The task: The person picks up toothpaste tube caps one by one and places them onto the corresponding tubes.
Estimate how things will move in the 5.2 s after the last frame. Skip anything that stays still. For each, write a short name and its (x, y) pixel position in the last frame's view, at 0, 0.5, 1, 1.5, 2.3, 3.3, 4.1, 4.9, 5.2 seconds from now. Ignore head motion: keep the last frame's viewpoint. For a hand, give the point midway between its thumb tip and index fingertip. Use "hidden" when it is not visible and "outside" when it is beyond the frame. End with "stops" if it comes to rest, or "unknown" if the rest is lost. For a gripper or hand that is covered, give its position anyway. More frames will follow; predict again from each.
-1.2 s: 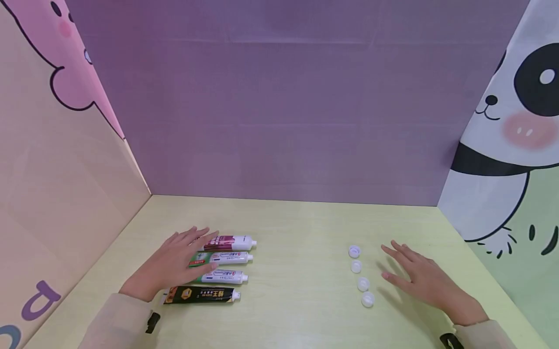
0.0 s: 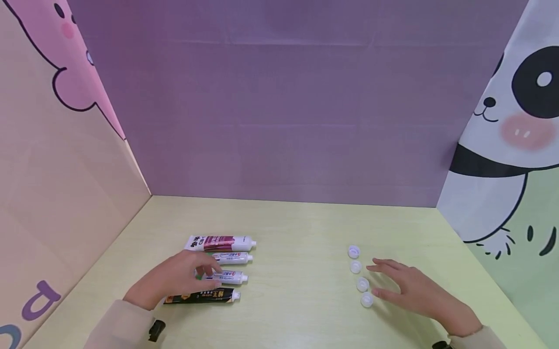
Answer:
black toothpaste tube: (201, 296) (201, 296) (202, 295) (201, 294) (201, 293) (209, 289) (227, 283) (245, 280) (250, 280)
white toothpaste cap: (368, 301) (368, 301) (368, 301) (368, 301) (366, 300) (363, 295) (352, 291) (341, 290) (336, 288)
left hand: (216, 278) (213, 288) (211, 295) (206, 296) (205, 294) (214, 289) (230, 283) (246, 281) (252, 280)
right hand: (360, 277) (358, 283) (357, 289) (356, 296) (354, 299) (354, 294) (342, 291) (330, 287) (329, 287)

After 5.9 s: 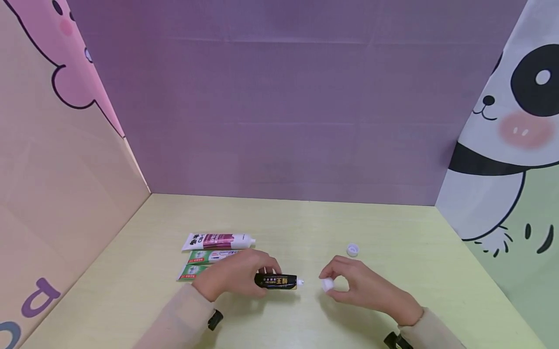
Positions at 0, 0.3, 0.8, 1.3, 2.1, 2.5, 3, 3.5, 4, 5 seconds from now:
black toothpaste tube: (264, 280) (266, 282) (273, 284) (277, 285) stops
white toothpaste cap: (327, 284) (324, 284) (318, 286) stops
left hand: (264, 280) (266, 282) (273, 284) (276, 286) (277, 284) stops
right hand: (317, 283) (316, 284) (312, 285) (309, 287) (305, 280) (304, 276) (304, 283) (308, 286) (306, 285) (304, 281)

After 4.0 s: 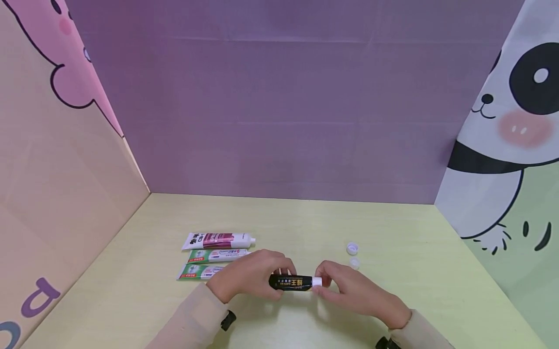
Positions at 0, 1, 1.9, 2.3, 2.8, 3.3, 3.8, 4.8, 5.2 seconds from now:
black toothpaste tube: (279, 281) (279, 281) (280, 281) (280, 280) (280, 279) (281, 279) (287, 279) (295, 285) (295, 293)
white toothpaste cap: (317, 282) (317, 282) (318, 283) (319, 281) (319, 282) (320, 284) (325, 279) (333, 287) (332, 296)
left hand: (280, 282) (280, 282) (281, 281) (283, 281) (282, 281) (283, 280) (270, 278) (268, 283) (268, 291)
right hand: (306, 283) (304, 280) (310, 283) (310, 283) (308, 283) (309, 285) (314, 282) (322, 288) (321, 296)

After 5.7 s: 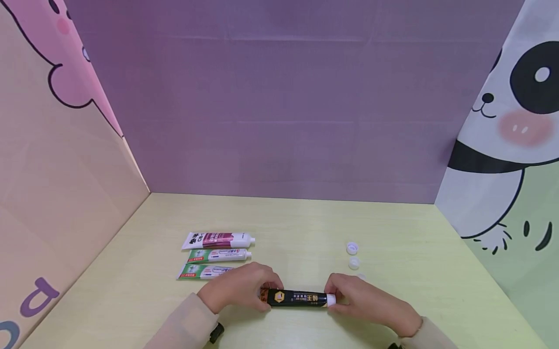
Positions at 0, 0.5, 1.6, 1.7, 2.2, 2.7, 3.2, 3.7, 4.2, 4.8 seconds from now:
green and white toothpaste tube: (212, 271) (212, 271) (212, 271) (212, 271) (212, 271) (218, 270) (219, 268) (219, 267) (222, 266) (233, 266)
left hand: (268, 296) (268, 296) (240, 270) (237, 269) (223, 272) (219, 272) (219, 270) (220, 268) (224, 266) (233, 265)
right hand: (319, 300) (318, 298) (327, 282) (329, 279) (338, 272) (345, 272) (346, 276) (349, 278) (349, 278) (343, 274)

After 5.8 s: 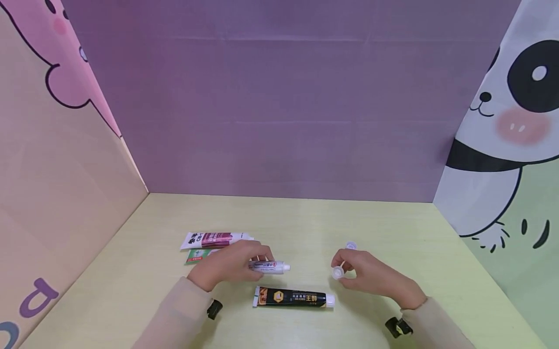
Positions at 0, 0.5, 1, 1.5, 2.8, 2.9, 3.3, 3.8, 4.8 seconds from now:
green and white toothpaste tube: (256, 267) (267, 267) (274, 268) (280, 270) stops
white toothpaste cap: (337, 272) (330, 270) (327, 270) (321, 270) (317, 270) stops
left hand: (259, 268) (270, 268) (277, 268) (283, 270) (286, 270) stops
right hand: (329, 273) (321, 270) (318, 270) (314, 269) (306, 263) (305, 262) (307, 260) (311, 269) (309, 269)

